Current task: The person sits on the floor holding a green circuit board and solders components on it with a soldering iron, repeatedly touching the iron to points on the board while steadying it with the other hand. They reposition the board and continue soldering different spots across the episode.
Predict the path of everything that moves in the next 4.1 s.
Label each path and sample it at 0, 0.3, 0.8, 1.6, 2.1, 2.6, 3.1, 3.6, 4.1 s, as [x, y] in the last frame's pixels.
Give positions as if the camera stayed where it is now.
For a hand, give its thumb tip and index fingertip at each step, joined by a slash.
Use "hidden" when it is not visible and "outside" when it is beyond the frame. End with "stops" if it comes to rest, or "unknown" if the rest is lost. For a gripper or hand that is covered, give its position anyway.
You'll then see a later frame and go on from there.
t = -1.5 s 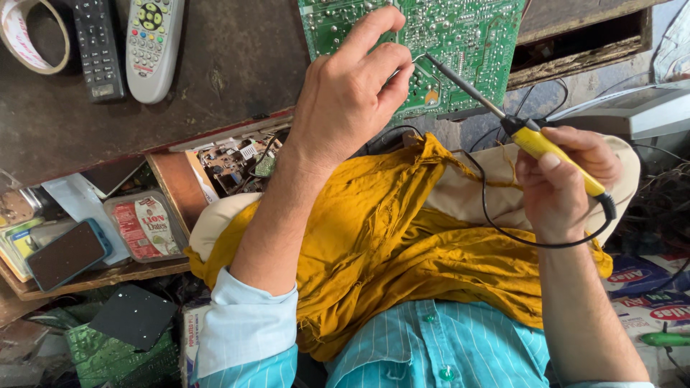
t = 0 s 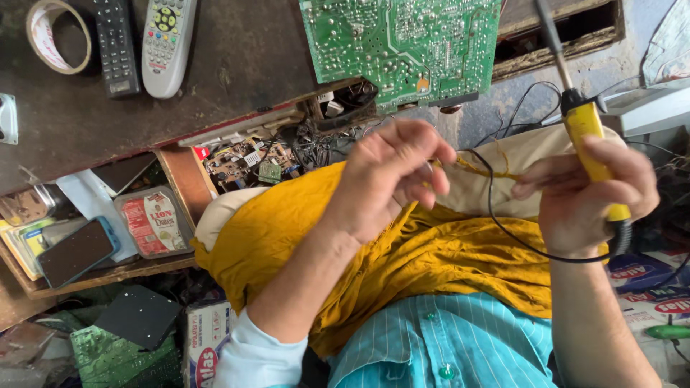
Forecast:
yellow soldering iron: [579, 116] [551, 119] [563, 119] [530, 65] [552, 63] [579, 57] [628, 84] [515, 135] [501, 130]
green circuit board: [401, 43] [401, 43] [401, 43] [400, 41] [409, 38] [413, 35] outside stops
coil of solder wire: [431, 164] [436, 183] [440, 178] [313, 123] [322, 150] [313, 136] [380, 4] [395, 12] [394, 14]
left hand: [425, 136]/[435, 136] [468, 184]/[466, 182] [470, 186]/[470, 182] [337, 100]/[335, 104] [353, 126]/[349, 132] [343, 111]/[339, 111] outside [416, 8]/outside [410, 7]/[407, 0]
right hand: [620, 190]/[584, 149] [498, 184]/[531, 171] [506, 177]/[545, 170] [458, 107]/[490, 100] [484, 105]/[518, 103] [517, 100]/[542, 93] [654, 192]/[639, 101] [526, 153]/[541, 134] [516, 147]/[525, 130]

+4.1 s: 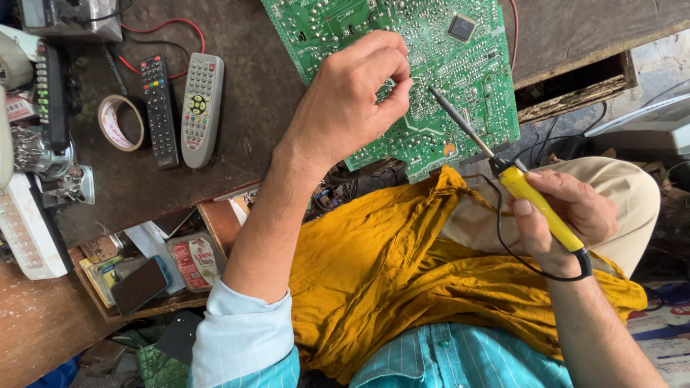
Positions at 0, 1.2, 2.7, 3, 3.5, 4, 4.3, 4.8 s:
yellow soldering iron: [511, 178] [514, 164] [538, 171] [516, 172] [506, 169] stops
right hand: [527, 196]/[537, 178] [531, 181]/[536, 167] [548, 196]/[567, 178] [527, 197]/[540, 181] [518, 192]/[528, 175] stops

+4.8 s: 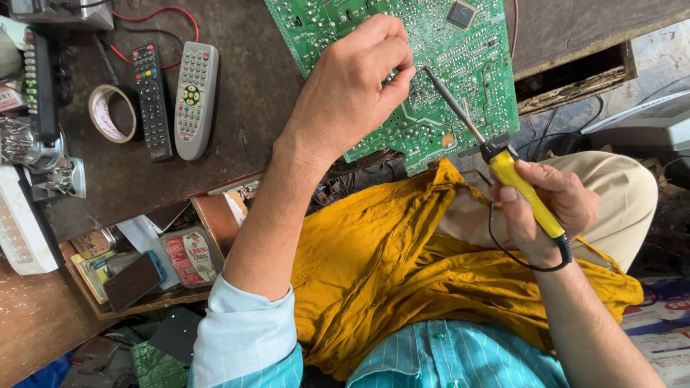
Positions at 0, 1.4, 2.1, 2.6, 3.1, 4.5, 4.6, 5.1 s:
yellow soldering iron: [501, 164] [501, 163] [501, 163] [522, 164] [504, 163] [529, 158] [530, 158] [512, 173]
right hand: [511, 184]/[522, 168] [512, 184]/[523, 167] [512, 183]/[523, 167] [532, 185]/[544, 170] [517, 184]/[526, 170] [537, 186]/[551, 168] [539, 186]/[552, 169] [525, 196]/[536, 181]

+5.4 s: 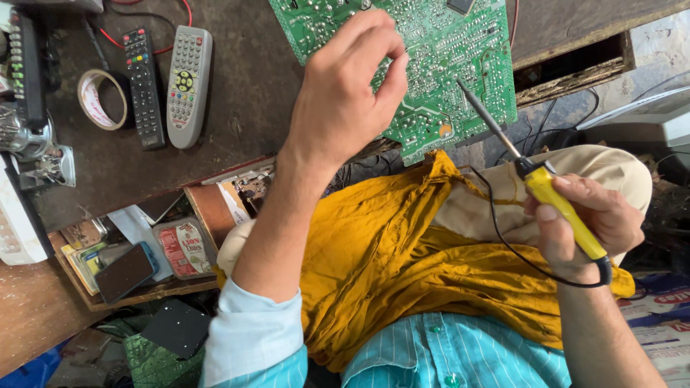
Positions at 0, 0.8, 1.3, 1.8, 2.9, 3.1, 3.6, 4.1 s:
yellow soldering iron: [538, 181] [567, 128] [558, 98] [529, 111] [511, 180] [510, 179] [505, 171] [524, 173]
green circuit board: [415, 54] [415, 54] [414, 103] [401, 109] [406, 94] stops
coil of solder wire: [383, 71] [354, 123] [324, 175] [327, 162] [392, 110] [396, 104] [408, 87] [413, 91]
left hand: [401, 58]/[395, 53] [380, 99]/[372, 97] [346, 147]/[341, 145] [353, 132]/[348, 132] [399, 104]/[391, 100] [396, 99]/[389, 99] [401, 93]/[394, 94] [404, 102]/[396, 106]
right hand: [552, 202]/[565, 184] [572, 195]/[572, 149] [489, 128]/[530, 121] [469, 142]/[502, 135] [528, 204]/[540, 182] [526, 204]/[538, 183] [522, 196]/[532, 179] [534, 203]/[548, 184]

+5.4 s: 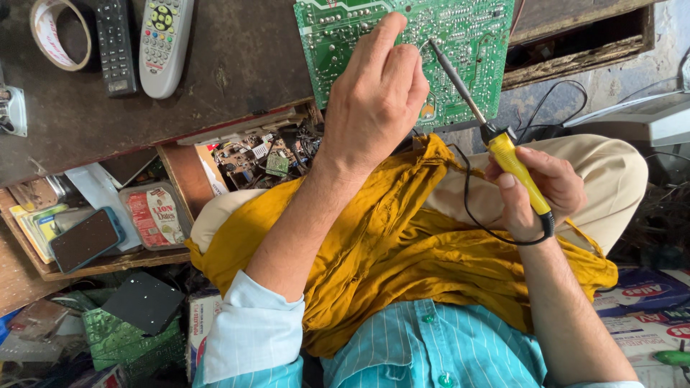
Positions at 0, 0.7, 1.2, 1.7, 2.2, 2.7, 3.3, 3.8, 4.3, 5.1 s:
coil of solder wire: [422, 47] [422, 47] [399, 46] [420, 44] [418, 43] [417, 43] [417, 43] [418, 44] [426, 48] [424, 46]
left hand: [411, 57]/[404, 61] [413, 57]/[405, 59] [399, 45]/[393, 43] [407, 49]/[401, 50] [405, 50]/[399, 53] [404, 52]/[398, 53] [404, 50]/[398, 54] [404, 51]/[400, 53] [416, 56]/[407, 61] [415, 53]/[408, 59]
right hand: [508, 173]/[522, 151] [510, 171]/[520, 150] [504, 171]/[518, 150] [519, 176]/[529, 158] [509, 174]/[521, 154] [508, 174]/[519, 154] [507, 174]/[519, 155] [523, 178]/[536, 160] [516, 181]/[530, 164] [506, 176]/[520, 157]

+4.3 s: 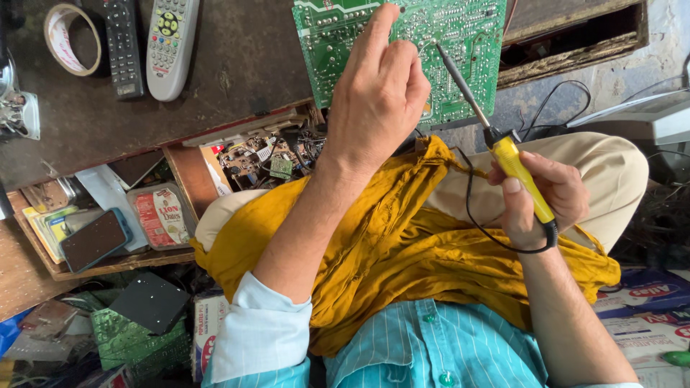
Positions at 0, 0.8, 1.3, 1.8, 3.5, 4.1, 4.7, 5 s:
yellow soldering iron: [505, 150] [495, 145] [486, 150] [481, 151] [563, 149] [633, 87] [657, 43] [607, 39]
coil of solder wire: [423, 48] [421, 46] hidden hidden hidden [393, 100] [405, 89] [413, 81]
left hand: [414, 57]/[404, 61] [412, 54]/[405, 59] [407, 37]/[397, 42] outside/[402, 0] outside/[404, 0] [407, 86]/[396, 83] [418, 73]/[405, 72] [419, 63]/[409, 67]
right hand: [515, 178]/[528, 162] [504, 174]/[518, 155] [492, 175]/[506, 156] [486, 176]/[499, 156] [572, 188]/[596, 168] [679, 130]/[620, 106] [667, 87]/[678, 59] [630, 75]/[646, 50]

